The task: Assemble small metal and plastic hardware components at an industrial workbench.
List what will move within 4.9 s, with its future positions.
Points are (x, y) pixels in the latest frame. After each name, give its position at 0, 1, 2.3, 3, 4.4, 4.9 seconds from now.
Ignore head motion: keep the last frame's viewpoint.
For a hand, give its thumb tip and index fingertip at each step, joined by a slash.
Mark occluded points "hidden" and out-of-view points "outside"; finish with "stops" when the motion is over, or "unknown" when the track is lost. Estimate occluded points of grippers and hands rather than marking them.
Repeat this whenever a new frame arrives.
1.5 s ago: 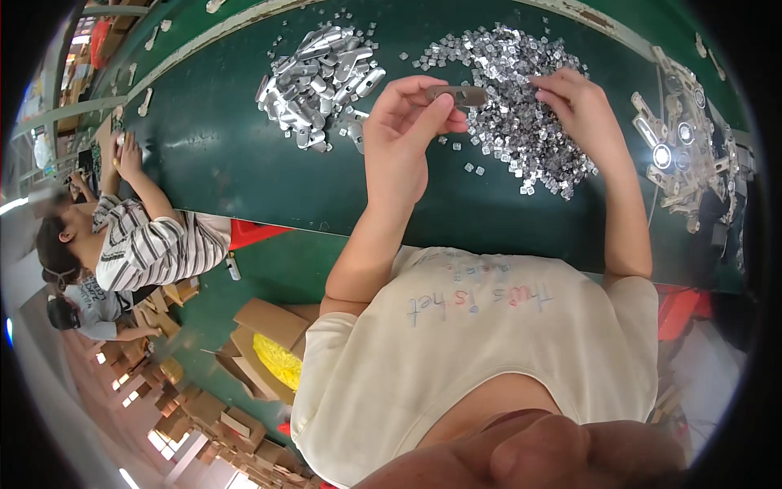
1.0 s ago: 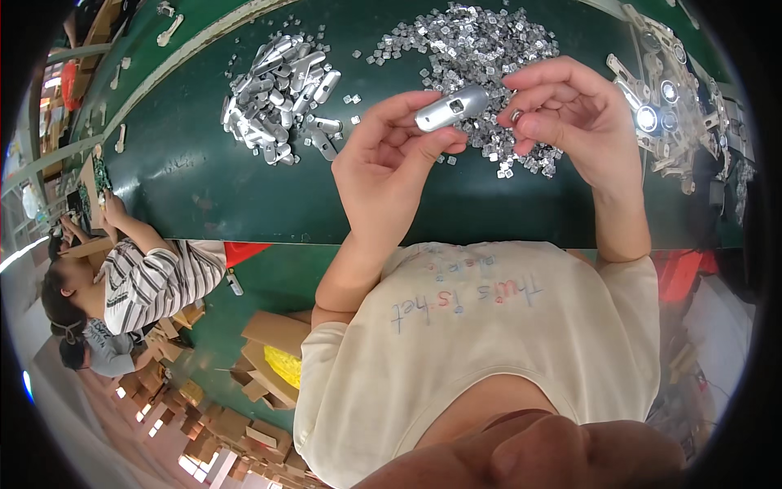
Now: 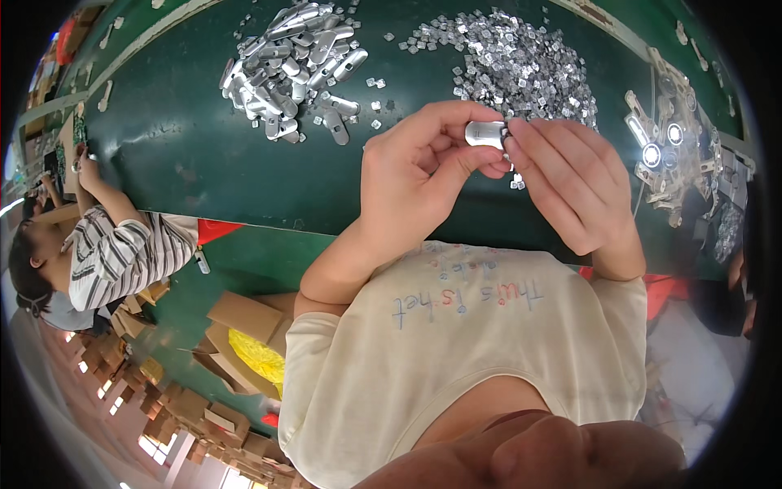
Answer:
silver oblong cover plate: (491, 133) (449, 82) (523, 182) hidden hidden hidden
white plastic housing with wires: hidden outside (530, 186) (531, 156) hidden hidden
silver oblong cover plate: (335, 125) (335, 125) (335, 125) (335, 125) (421, 129) (476, 71)
left hand: (486, 149)/(492, 115) (445, 92)/(441, 73) (491, 201)/(498, 163) (483, 143)/(496, 129) (429, 137)/(424, 126) (467, 73)/(466, 60)
right hand: (533, 167)/(531, 145) outside (538, 202)/(543, 172) (528, 156)/(546, 145) (468, 130)/(448, 108) (523, 120)/(525, 112)

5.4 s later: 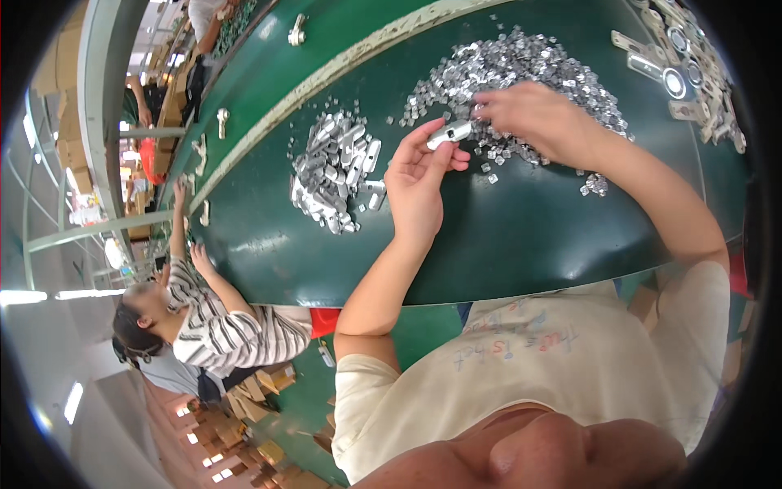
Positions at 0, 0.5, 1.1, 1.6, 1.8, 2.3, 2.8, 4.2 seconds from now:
silver oblong cover plate: (450, 134) (473, 160) (478, 166) (488, 168) (477, 154) (453, 135) (443, 130) (482, 159)
white plastic housing with wires: hidden hidden hidden hidden hidden outside (433, 49) (499, 156)
left hand: (447, 145)/(438, 121) (481, 176)/(469, 147) (491, 181)/(480, 151) (503, 182)/(498, 153) (496, 169)/(485, 140) (468, 150)/(459, 128) (456, 142)/(449, 119) (485, 184)/(478, 148)
right hand: (509, 132)/(496, 121) (522, 152)/(501, 132) (520, 163)/(509, 147) (513, 166)/(509, 149) (506, 150)/(494, 125) outside (463, 26)/(451, 35) (529, 166)/(503, 134)

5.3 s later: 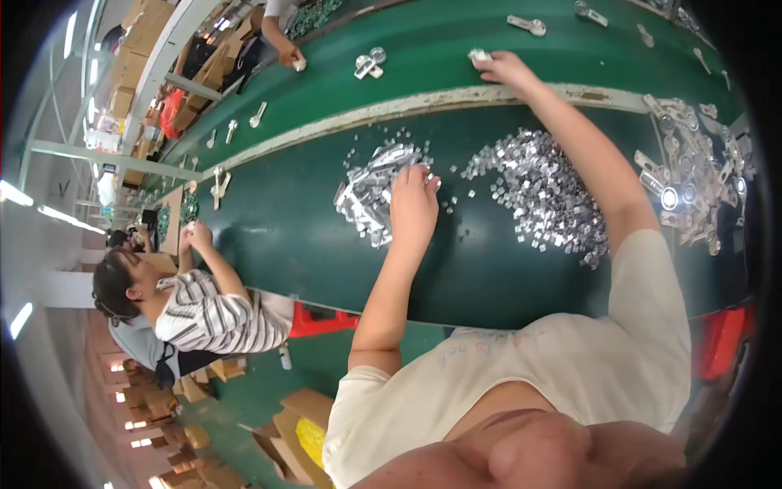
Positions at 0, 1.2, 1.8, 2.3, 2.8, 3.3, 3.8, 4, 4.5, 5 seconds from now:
white plastic housing with wires: (484, 59) hidden hidden hidden (407, 55) hidden hidden hidden hidden hidden
silver oblong cover plate: (431, 181) (492, 199) (514, 195) (484, 189) (479, 188) (493, 190) (520, 206) hidden hidden hidden
small square silver button: hidden (540, 195) (517, 194) (488, 187) (496, 192) (506, 198) (517, 205) hidden hidden hidden
white plastic housing with wires: (527, 24) hidden hidden hidden (459, 48) (527, 192) (530, 208) (529, 208) (504, 202) hidden
left hand: (437, 180)/(427, 172) (492, 190)/(488, 179) (511, 206)/(503, 191) (486, 203)/(475, 183) (478, 198)/(472, 182) (490, 205)/(486, 181) (504, 223)/(500, 197) (507, 215)/(501, 198) (489, 215)/(475, 203) (432, 232)/(423, 220)
right hand: (473, 61)/(477, 60) (544, 198)/(534, 182) (529, 199)/(524, 184) (500, 180)/(486, 160) (461, 52)/(462, 41) (529, 201)/(523, 171) (536, 215)/(526, 189) (529, 217)/(525, 191) (505, 207)/(508, 191) (506, 161)/(500, 147)

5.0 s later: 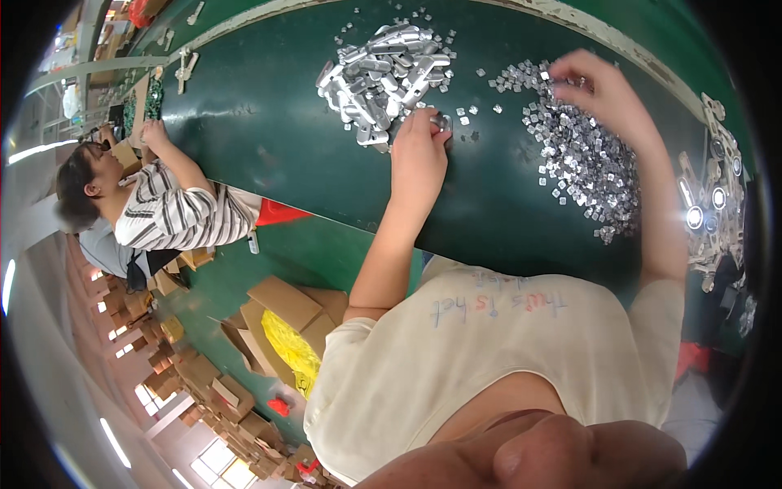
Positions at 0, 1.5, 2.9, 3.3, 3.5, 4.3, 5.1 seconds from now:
silver oblong cover plate: (437, 121) (585, 153) (570, 143) (559, 138) (573, 156) (581, 182) hidden
small square silver button: hidden (612, 184) (575, 143) (564, 139) (577, 157) hidden hidden
white plastic housing with wires: hidden hidden hidden (655, 51) (612, 162) (587, 187) (600, 64)
left hand: (443, 136)/(436, 120) (576, 155)/(585, 131) (564, 155)/(562, 130) (552, 151)/(554, 126) (561, 164)/(567, 138) (564, 187)/(575, 158) (546, 108)/(512, 88)
right hand: (560, 92)/(556, 73) (617, 194)/(617, 174) unknown

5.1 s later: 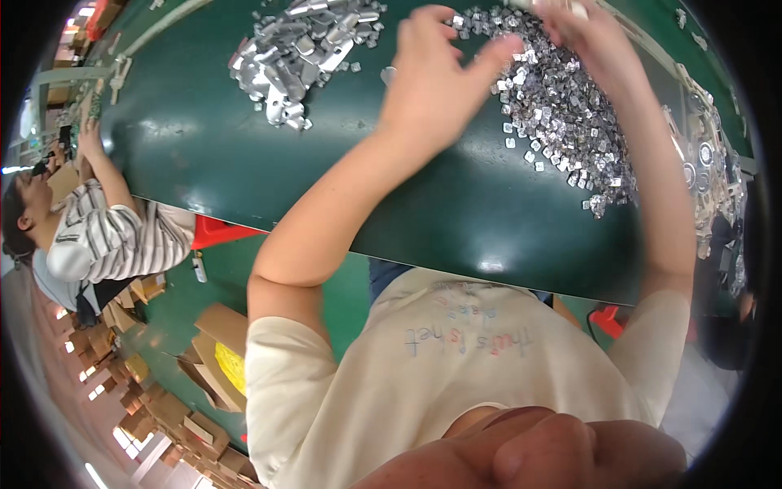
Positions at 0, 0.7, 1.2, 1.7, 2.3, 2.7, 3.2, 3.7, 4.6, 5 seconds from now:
silver oblong cover plate: (389, 76) (477, 86) (560, 108) (555, 117) (549, 115) (529, 88) (526, 80) (531, 80) (584, 130) (578, 129)
small square silver button: hidden hidden (575, 116) (559, 121) (543, 102) (534, 92) hidden hidden (573, 132) hidden
white plastic housing with wires: hidden hidden hidden hidden hidden hidden outside outside (586, 139) (581, 138)
left hand: (498, 45)/(453, 33) (510, 52)/(510, 55) (531, 108)/(534, 97) (544, 141)/(548, 103) (543, 141)/(548, 102) (522, 107)/(515, 86) (516, 102)/(513, 77) (526, 102)/(519, 76) (548, 146)/(559, 104) (554, 143)/(557, 110)
right hand: (543, 13)/(542, 10) (577, 108)/(576, 102) (587, 124)/(571, 91) (587, 147)/(584, 125) (566, 158)/(576, 123) outside outside outside (599, 162)/(604, 123) (594, 162)/(594, 122)

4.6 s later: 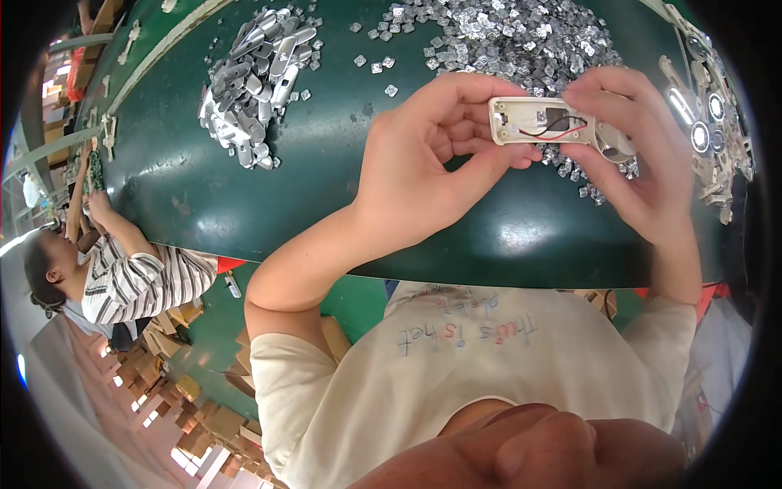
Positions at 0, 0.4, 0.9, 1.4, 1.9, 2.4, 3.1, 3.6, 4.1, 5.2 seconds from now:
white plastic housing with wires: (560, 123) (553, 124) (545, 127) outside hidden hidden hidden hidden hidden hidden
silver oblong cover plate: hidden hidden hidden hidden (345, 21) (444, 60) (458, 50) (494, 96) (500, 87) (459, 58)
small square silver button: hidden hidden hidden hidden hidden (547, 42) (539, 90) (511, 91) (509, 87) (467, 56)
left hand: (511, 143)/(517, 87) (516, 139)/(516, 95) (496, 116)/(495, 99) (331, 10)/outside (354, 39)/(352, 39) (447, 72)/(461, 43) (459, 79)/(470, 69) (488, 106)/(494, 74) (494, 115)/(487, 67) (458, 77)/(445, 52)
right hand: (583, 146)/(579, 99) (577, 147)/(566, 100) (541, 134)/(556, 107) outside (557, 60)/(549, 42) (555, 44)/(537, 25) (549, 103)/(530, 72) (541, 128)/(541, 105) (540, 111)/(545, 113) unknown

